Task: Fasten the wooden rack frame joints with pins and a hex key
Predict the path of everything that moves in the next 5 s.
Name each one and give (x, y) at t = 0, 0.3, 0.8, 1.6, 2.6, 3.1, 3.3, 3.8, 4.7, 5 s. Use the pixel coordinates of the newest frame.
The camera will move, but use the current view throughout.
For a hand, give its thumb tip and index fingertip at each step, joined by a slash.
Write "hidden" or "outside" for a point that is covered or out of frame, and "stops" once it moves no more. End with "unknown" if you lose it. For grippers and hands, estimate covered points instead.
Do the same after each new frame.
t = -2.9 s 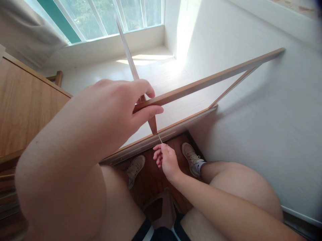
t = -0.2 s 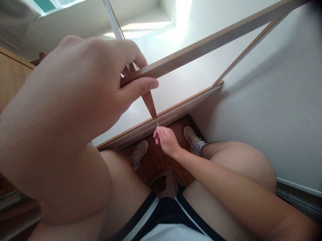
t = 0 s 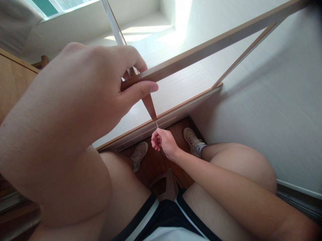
left hand: (151, 88)/(140, 76) (155, 85)/(137, 75) (150, 86)/(141, 83) stops
right hand: (157, 128)/(153, 139) (157, 128)/(154, 138) (156, 129)/(153, 139) (159, 129)/(158, 141) (160, 130)/(161, 136) (159, 130)/(162, 136) (158, 130)/(160, 136) (159, 130)/(161, 136) (158, 127)/(158, 139) (158, 127)/(158, 139)

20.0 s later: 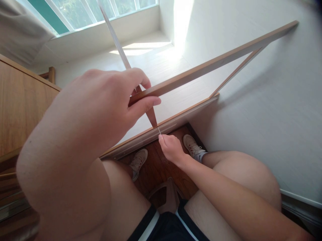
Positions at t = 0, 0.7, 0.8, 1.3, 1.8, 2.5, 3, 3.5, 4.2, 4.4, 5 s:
left hand: (157, 100)/(145, 96) (157, 99)/(144, 94) (157, 100)/(143, 92) (159, 101)/(141, 90) (159, 101)/(143, 89) (159, 101)/(142, 91) (159, 101)/(142, 89) (159, 99)/(141, 89) (160, 101)/(142, 89) stops

